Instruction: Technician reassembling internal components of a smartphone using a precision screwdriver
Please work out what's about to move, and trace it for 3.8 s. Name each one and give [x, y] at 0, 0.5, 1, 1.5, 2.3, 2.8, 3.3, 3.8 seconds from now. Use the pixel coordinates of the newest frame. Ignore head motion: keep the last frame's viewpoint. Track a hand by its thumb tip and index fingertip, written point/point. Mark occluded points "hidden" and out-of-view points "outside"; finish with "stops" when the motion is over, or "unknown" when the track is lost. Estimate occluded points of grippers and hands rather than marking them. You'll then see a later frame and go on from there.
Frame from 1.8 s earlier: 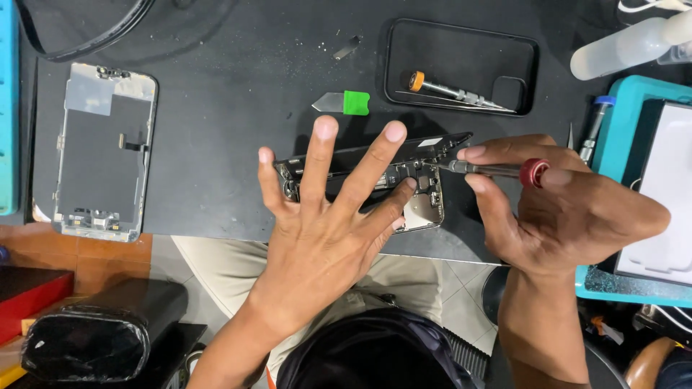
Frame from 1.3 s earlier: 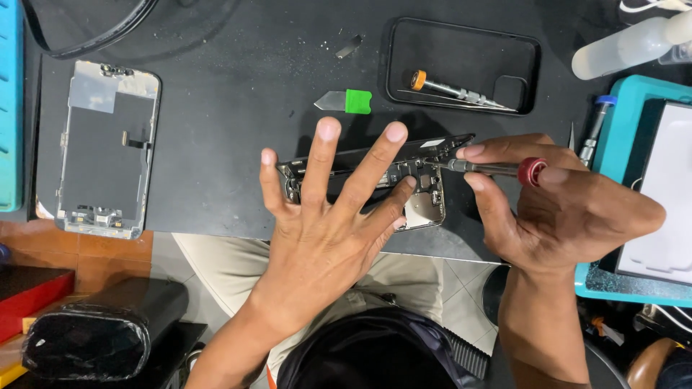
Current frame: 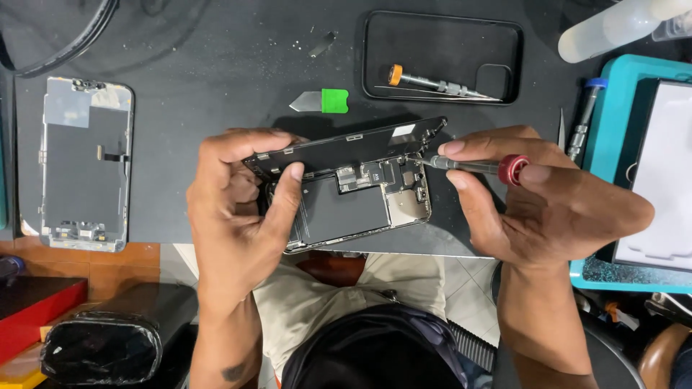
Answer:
red-capped precision screwdriver: [474, 166] [475, 162] [477, 159] [475, 159] [455, 152] [453, 156] [441, 154] [434, 157]
right hand: [458, 175]/[549, 194] [452, 172]/[536, 181] [451, 169]/[528, 173] [448, 168]/[523, 171] [406, 159]/[456, 159] [435, 154]/[464, 156] [427, 148]/[473, 155] [431, 153]/[467, 153]

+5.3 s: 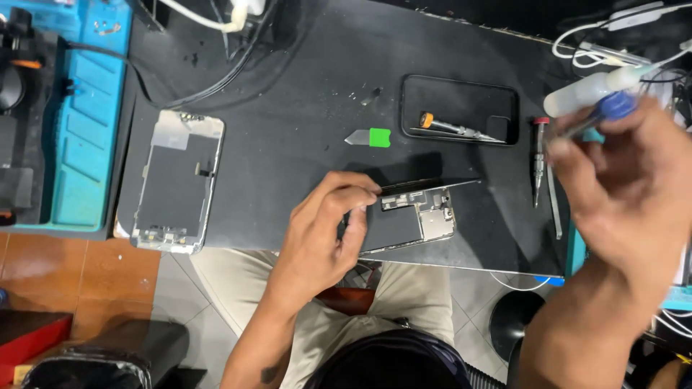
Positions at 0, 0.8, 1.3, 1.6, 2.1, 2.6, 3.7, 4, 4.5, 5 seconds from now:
blue-capped precision screwdriver: [586, 121] [356, 42] [492, 93] [445, 169] [444, 176] [458, 177] [453, 183] [457, 185] [459, 189] [473, 192]
opened smartphone with attached display: [398, 214] [382, 218] [391, 212] stops
left hand: [361, 206]/[368, 199] [354, 205]/[363, 196] [364, 201]/[381, 198] [393, 214]/[387, 193] [386, 207]/[387, 197] [379, 203]/[388, 194] [378, 203]/[387, 194] [378, 202]/[388, 193] [378, 202]/[387, 190] [369, 196]/[379, 186]
right hand: [555, 141]/[601, 136] [351, 62]/outside [467, 101]/[570, 27] [438, 187]/[505, 151] [425, 186]/[497, 155] [495, 171]/[430, 178] [430, 200]/[502, 168] [483, 207]/[433, 182] [458, 210]/[435, 177] [496, 212]/[445, 192]

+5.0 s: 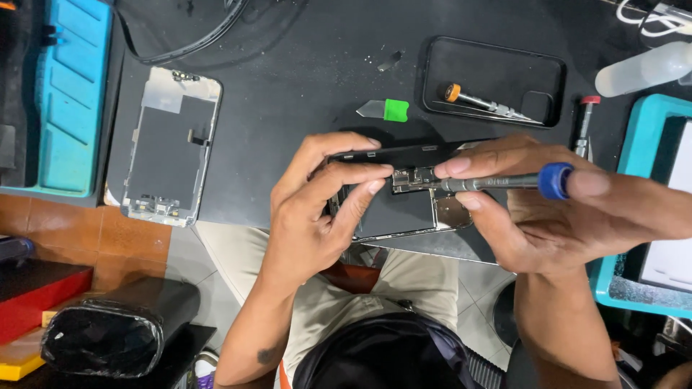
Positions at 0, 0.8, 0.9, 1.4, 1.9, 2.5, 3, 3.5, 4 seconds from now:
blue-capped precision screwdriver: [497, 183] [497, 179] [503, 180] [499, 184] [493, 186] [489, 191] [502, 191] [489, 183] [482, 186]
left hand: [375, 179]/[387, 168] [380, 178]/[384, 168] [381, 178]/[381, 168] [381, 176]/[380, 171] [383, 179]/[379, 174] [387, 187]/[381, 181] [391, 190]/[383, 186] [394, 191]/[385, 189] [392, 193]/[387, 192]
right hand: [522, 206]/[464, 179] [472, 187]/[566, 182] [476, 186]/[573, 180] [470, 192]/[561, 183] [470, 193]/[552, 185] [456, 199]/[519, 199] [472, 199]/[539, 194] [455, 198]/[525, 177] [453, 197]/[523, 192]

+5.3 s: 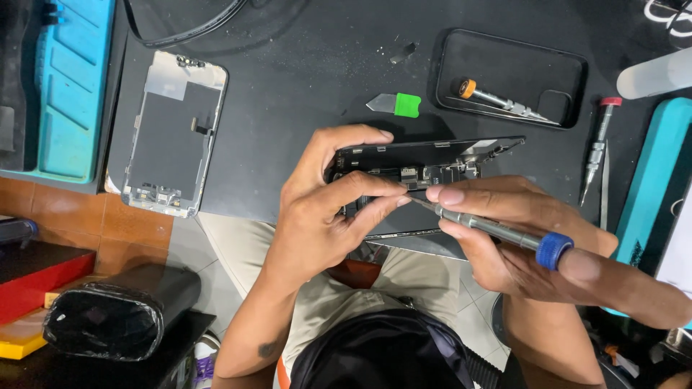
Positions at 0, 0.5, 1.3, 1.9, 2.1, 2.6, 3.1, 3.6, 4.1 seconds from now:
blue-capped precision screwdriver: [492, 228] [489, 228] [490, 229] [491, 230] [491, 230] [533, 178] [521, 171] [513, 168] [519, 158]
left hand: [404, 195]/[401, 186] [402, 194]/[402, 186] [403, 195]/[401, 186] [404, 193]/[400, 185] [406, 196]/[401, 179] [364, 162]/[386, 161] [358, 162]/[378, 160] stops
right hand: [442, 217]/[451, 201] [448, 215]/[451, 197] [449, 213]/[448, 194] [459, 218]/[449, 199] [455, 217]/[447, 198] [494, 184]/[594, 196] [484, 174]/[576, 178] [483, 175]/[550, 156] [482, 157]/[568, 162]

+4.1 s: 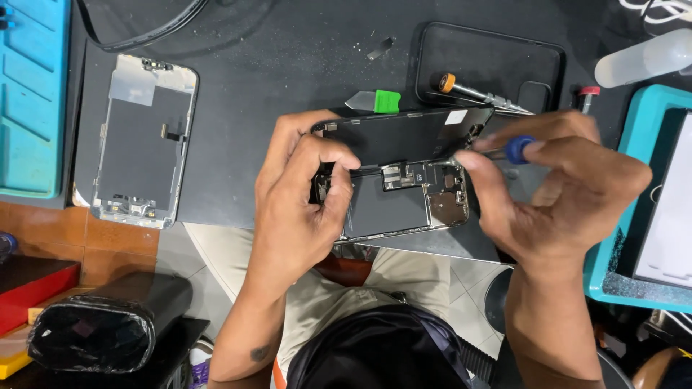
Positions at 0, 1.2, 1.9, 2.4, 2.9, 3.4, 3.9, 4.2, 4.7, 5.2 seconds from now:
blue-capped precision screwdriver: [496, 153] [554, 170] [528, 220] stops
opened smartphone with attached display: [394, 183] [395, 191] [387, 202] [382, 205] [395, 214] [387, 209] [389, 209] [381, 211] [378, 212] [379, 206]
small metal bracket: [379, 50] [379, 50] [379, 50] [379, 50] [379, 50] [375, 57] [456, 163] [397, 212] [392, 194] [388, 187]
left hand: [337, 164]/[354, 165] [345, 172]/[354, 181] [348, 183]/[355, 198] [346, 188]/[353, 203] [360, 194]/[364, 218] [338, 191]/[360, 210] [338, 186]/[362, 205] [342, 198]/[363, 205] [340, 204]/[365, 203] [340, 185]/[361, 204]
right hand: [461, 153]/[545, 155] [539, 181]/[638, 166] [393, 240]/[408, 181] [379, 243]/[391, 189] [425, 61]/[427, 62] [392, 44]/[394, 47] [476, 153]/[465, 150] [416, 218]/[404, 219] [390, 277]/[403, 199] [403, 256]/[401, 190]

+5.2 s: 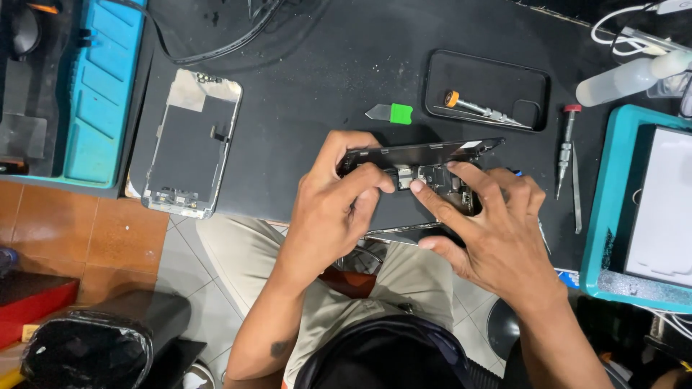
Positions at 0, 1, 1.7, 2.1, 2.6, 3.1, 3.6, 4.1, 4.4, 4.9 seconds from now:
blue-capped precision screwdriver: [519, 175] [552, 176] [429, 248] [428, 248] [528, 217] [427, 7] [437, 15] [488, 141] [485, 152] [485, 156]
left hand: [370, 173]/[388, 190] [371, 183]/[387, 201] [382, 179]/[392, 189] [383, 179]/[389, 188] [377, 178]/[387, 191] [377, 178]/[386, 194] [372, 179]/[389, 192] [407, 187]/[400, 169] [403, 183]/[402, 176] [401, 183]/[402, 176]
right hand: [419, 246]/[416, 187] [546, 189]/[557, 177] [401, 238]/[420, 185] [403, 234]/[420, 184] [525, 232]/[510, 214] [405, 22]/[421, 9] [416, 32]/[442, 7] [455, 151]/[559, 114] [462, 176]/[556, 146] [459, 181]/[547, 140]

